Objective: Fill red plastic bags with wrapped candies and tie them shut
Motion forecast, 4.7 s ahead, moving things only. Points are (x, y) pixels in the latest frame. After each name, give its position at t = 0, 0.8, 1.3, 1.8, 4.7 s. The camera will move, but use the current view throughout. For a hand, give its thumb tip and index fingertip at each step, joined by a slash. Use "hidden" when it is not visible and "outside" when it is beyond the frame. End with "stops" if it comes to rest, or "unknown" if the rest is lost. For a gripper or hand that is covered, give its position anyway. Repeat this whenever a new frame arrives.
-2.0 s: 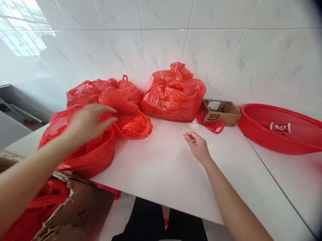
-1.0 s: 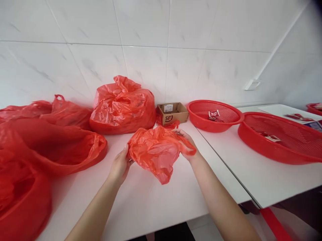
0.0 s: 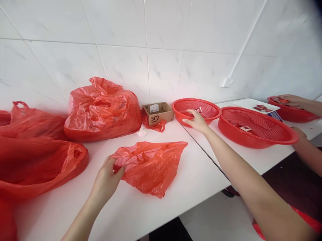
small red plastic bag: (150, 166) (141, 178) (139, 192) (136, 208) hidden
round red plastic basket: (196, 112) (197, 119) (193, 143) stops
bunch of red and white wrapped candies: (198, 110) (192, 117) (183, 135) (179, 134) hidden
left hand: (125, 163)/(122, 166) (117, 180)/(119, 167) unknown
right hand: (184, 121)/(185, 113) (221, 139)/(214, 134) (205, 141)/(199, 131) (188, 140)/(185, 135) (168, 134)/(166, 128)

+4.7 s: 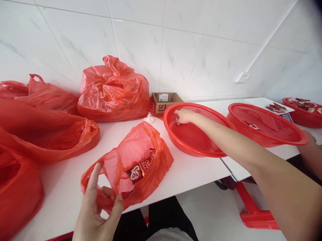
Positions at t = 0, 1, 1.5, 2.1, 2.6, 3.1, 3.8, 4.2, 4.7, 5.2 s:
small red plastic bag: hidden (125, 173) (124, 155) (141, 188) (148, 189) (136, 174) (136, 171) (141, 143) (135, 164) (133, 163)
right hand: (176, 122)/(175, 116) (169, 155)/(168, 156) (180, 101)/(170, 106) (167, 119)/(167, 119) (145, 132)/(123, 120) (148, 141)/(142, 133) (157, 135)/(160, 146) (168, 110)/(170, 122) (139, 129)/(140, 113) (151, 147)/(147, 149)

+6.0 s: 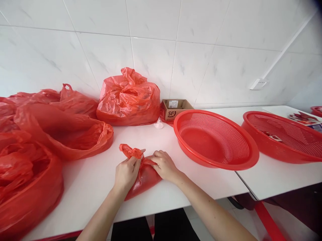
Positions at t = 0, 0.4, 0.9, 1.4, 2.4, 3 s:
small red plastic bag: (142, 177) (142, 177) (142, 176) (154, 211) (151, 174) (151, 194)
left hand: (140, 157)/(144, 159) (140, 157)/(143, 160) (145, 156)/(146, 166) (151, 174)/(150, 180) (150, 167)/(141, 167) (146, 160)/(147, 152)
right hand: (152, 162)/(144, 160) (150, 165)/(144, 158) (141, 145)/(132, 146) (143, 141)/(155, 156) (160, 163)/(158, 157) (153, 165)/(151, 165)

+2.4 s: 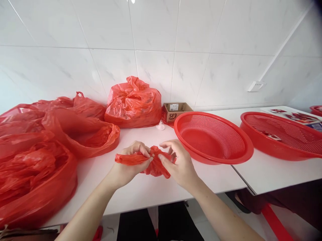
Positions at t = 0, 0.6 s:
small red plastic bag: (155, 165) (155, 180)
left hand: (153, 158)/(146, 159) (151, 154)/(151, 147)
right hand: (162, 156)/(161, 151) (156, 157)/(154, 157)

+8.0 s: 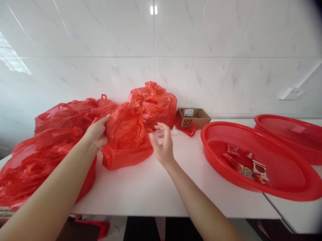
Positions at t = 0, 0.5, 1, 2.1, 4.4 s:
small red plastic bag: (126, 124) (159, 120) (203, 111) (168, 162) (185, 190)
crumpled red plastic bag: (125, 135) (136, 139) (133, 144) (132, 140) (132, 140)
left hand: (113, 117)/(118, 117) (131, 123)/(125, 127) (139, 161)/(139, 159) (148, 163)/(150, 163) (157, 179)/(157, 168)
right hand: (152, 136)/(157, 125) (190, 117)/(190, 112) (217, 114)/(209, 101) (189, 158)/(188, 141) (246, 178)/(241, 166)

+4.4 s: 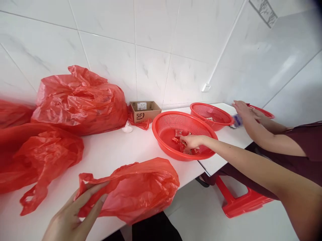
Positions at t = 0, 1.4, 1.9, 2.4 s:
small red plastic bag: (138, 189) (126, 187) (130, 183) (128, 183)
red and yellow candy packets: (187, 147) (143, 175) (127, 186) (127, 186)
left hand: (101, 196)/(102, 182) (108, 193)/(94, 176) (112, 194)/(99, 177) (111, 198)/(103, 176)
right hand: (186, 155)/(183, 146) (141, 181)/(139, 178) (142, 143)/(139, 145) (186, 143)/(185, 137)

